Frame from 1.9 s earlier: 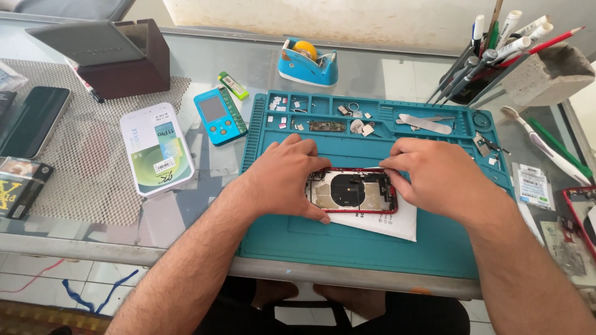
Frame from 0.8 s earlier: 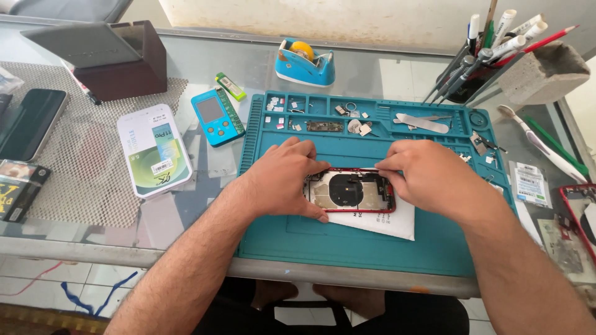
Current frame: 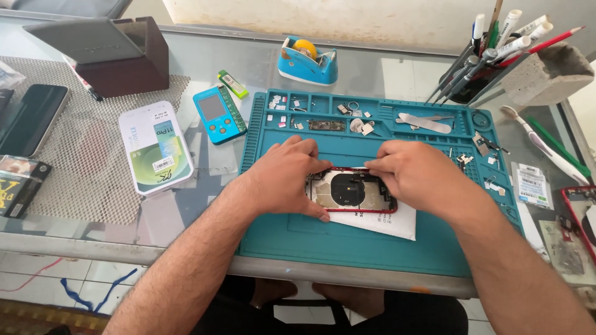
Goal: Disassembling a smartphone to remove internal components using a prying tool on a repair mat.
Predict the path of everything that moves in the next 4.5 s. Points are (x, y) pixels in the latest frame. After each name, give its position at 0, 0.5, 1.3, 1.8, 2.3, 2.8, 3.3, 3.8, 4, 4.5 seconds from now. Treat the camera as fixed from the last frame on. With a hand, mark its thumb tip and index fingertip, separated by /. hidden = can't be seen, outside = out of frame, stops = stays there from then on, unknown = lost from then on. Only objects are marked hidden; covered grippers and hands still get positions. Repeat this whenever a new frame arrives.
thin metal prying tweezers: (364, 168) (362, 167) (359, 168) (359, 169) (353, 169) (351, 168) (353, 168) stops
right hand: (376, 169)/(371, 172) (371, 165)/(366, 167) (371, 166)/(369, 170) (370, 165)/(370, 174) (367, 168)/(365, 172) (363, 170)/(361, 172) (361, 167)/(361, 169) (369, 167)/(367, 173) (370, 169)/(368, 173) (365, 171)/(366, 175)

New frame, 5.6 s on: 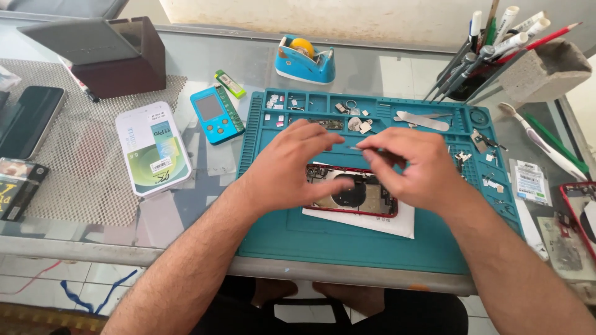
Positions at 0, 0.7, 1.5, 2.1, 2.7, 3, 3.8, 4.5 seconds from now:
thin metal prying tweezers: (373, 149) (366, 157) (379, 155) (379, 168) (380, 168) (379, 169) (376, 170) (374, 170)
left hand: (347, 185)/(345, 142) (339, 156)/(344, 157) (296, 147)/(298, 149) (301, 156)/(284, 161) (298, 152)/(292, 154) (306, 171)/(301, 167) (320, 219)/(316, 168) (322, 219)/(317, 169)
right hand: (365, 152)/(358, 148) (365, 154)/(352, 156) (379, 156)/(374, 153) (384, 173)/(377, 168) (385, 174)/(377, 168) (381, 173)/(377, 168) (387, 173)/(381, 172) (387, 176)/(385, 184)

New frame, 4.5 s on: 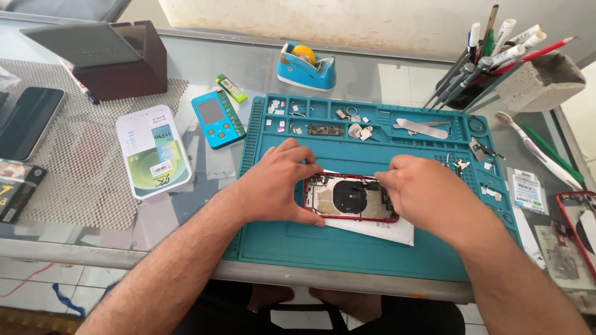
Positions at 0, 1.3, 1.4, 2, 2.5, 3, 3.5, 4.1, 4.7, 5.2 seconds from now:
red opened smartphone housing: (352, 197) (351, 198) (351, 197) (351, 198) (351, 198) (351, 198) (351, 199) (372, 198) (379, 210) (377, 212)
thin metal prying tweezers: (374, 176) (374, 177) (365, 176) (358, 176) (366, 178) (352, 176) (360, 176) (442, 145) (440, 145) hidden
left hand: (322, 224)/(318, 173) (322, 224)/(318, 174) (322, 224)/(318, 173) (321, 224)/(318, 174) (320, 223)/(318, 173) (320, 224)/(317, 174) (321, 226)/(317, 175) (331, 230)/(332, 171) (333, 246)/(332, 171) (334, 247)/(338, 175)
right hand: (388, 182)/(385, 190) (387, 179)/(380, 185) (381, 181)/(376, 188) (371, 182)/(366, 189) (380, 180)/(374, 186) (365, 180)/(357, 184) (377, 178)/(369, 184) (413, 143)/(401, 143) (409, 152)/(394, 167) (411, 188)/(372, 179)

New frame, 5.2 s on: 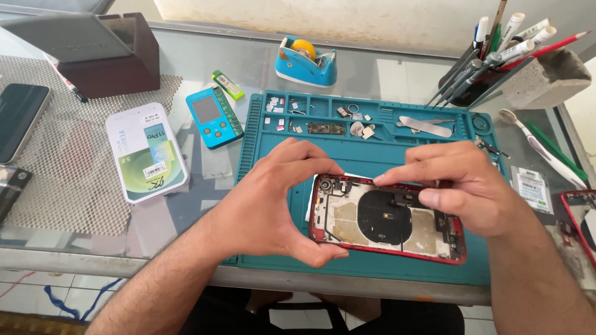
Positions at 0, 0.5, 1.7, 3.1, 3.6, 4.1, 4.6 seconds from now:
red opened smartphone housing: (386, 219) (373, 201) (355, 200) stops
thin metal prying tweezers: hidden hidden (359, 178) (371, 178) (365, 177) (358, 175) (356, 174)
left hand: (342, 257)/(345, 179) (334, 236)/(335, 166) (338, 181)/(338, 178) (308, 189)/(314, 160) (320, 226)/(316, 172) stops
right hand: (422, 193)/(380, 182) (415, 180)/(389, 164) (366, 188)/(359, 175) (384, 183)/(370, 177) (379, 182)/(370, 180) (375, 177)/(362, 180) (367, 173)/(362, 170)

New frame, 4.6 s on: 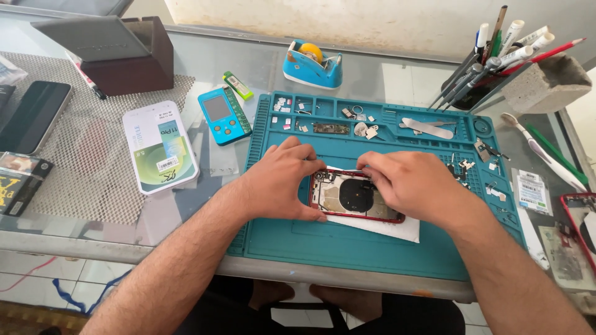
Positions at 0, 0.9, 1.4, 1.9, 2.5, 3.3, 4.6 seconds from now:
thin metal prying tweezers: (359, 171) (359, 169) (380, 155) (390, 165) (399, 168) (391, 173) (355, 173)
left hand: (323, 219)/(320, 169) (336, 172)/(341, 168) (304, 164)/(300, 160) (303, 164)/(303, 161) (334, 224)/(330, 168) (330, 218)/(330, 168) (327, 218)/(327, 169)
right hand: (369, 170)/(365, 168) (361, 168)/(349, 167) (384, 158)/(378, 151) (395, 166)/(387, 166) (405, 170)/(400, 172) (399, 178)/(391, 179) (365, 177)/(356, 175)

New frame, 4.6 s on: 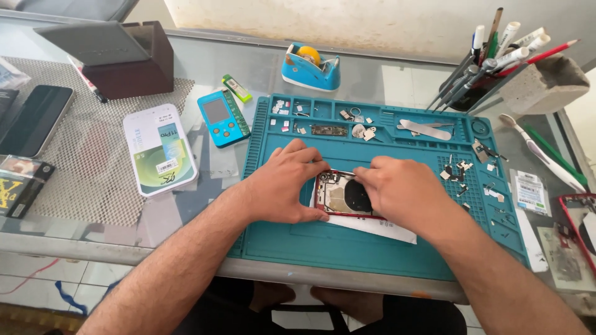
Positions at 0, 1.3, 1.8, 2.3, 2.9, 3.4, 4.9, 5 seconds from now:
left hand: (325, 219)/(325, 170) (326, 219)/(327, 170) (325, 219)/(326, 169) (325, 219)/(326, 169) (326, 220)/(327, 169) (325, 221)/(325, 168) (308, 174)/(301, 172) (304, 174)/(298, 176)
right hand: (363, 177)/(355, 176) (372, 175)/(370, 180) (366, 173)/(367, 180) (373, 174)/(371, 176) (365, 174)/(362, 172) (364, 169)/(355, 168) (362, 177)/(359, 170) (362, 180)/(357, 173)

